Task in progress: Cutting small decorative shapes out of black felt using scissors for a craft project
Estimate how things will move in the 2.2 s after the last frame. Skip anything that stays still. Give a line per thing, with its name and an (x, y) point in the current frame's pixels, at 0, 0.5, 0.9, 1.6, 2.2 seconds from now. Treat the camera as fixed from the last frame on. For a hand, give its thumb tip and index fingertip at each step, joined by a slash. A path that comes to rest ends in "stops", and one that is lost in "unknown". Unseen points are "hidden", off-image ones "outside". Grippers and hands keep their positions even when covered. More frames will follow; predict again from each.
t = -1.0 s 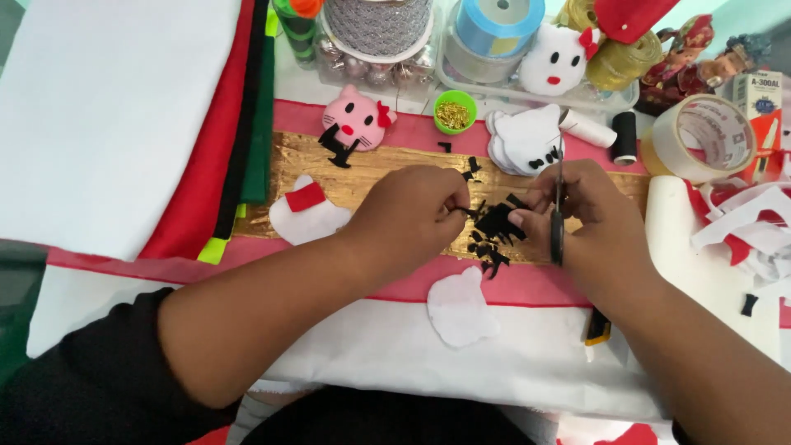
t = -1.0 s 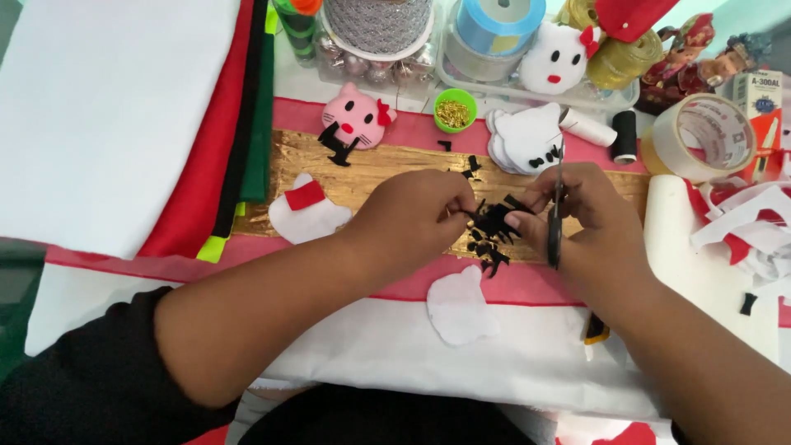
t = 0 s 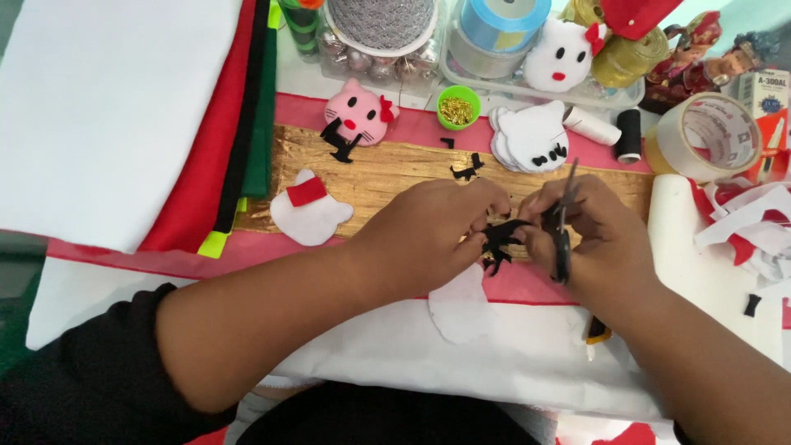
black-handled scissors: (562, 227) (585, 213) (569, 229) (571, 220) (528, 258)
black felt piece: (502, 234) (512, 222) (504, 218) (518, 226) (492, 197)
left hand: (473, 234)/(500, 212) (500, 222)/(503, 222) (498, 242)/(477, 245) (502, 242)/(521, 225) (487, 200)/(485, 137)
right hand: (522, 234)/(538, 211) (523, 230)/(546, 213) (522, 238)/(537, 214) (520, 238)/(547, 199) (484, 271)/(494, 243)

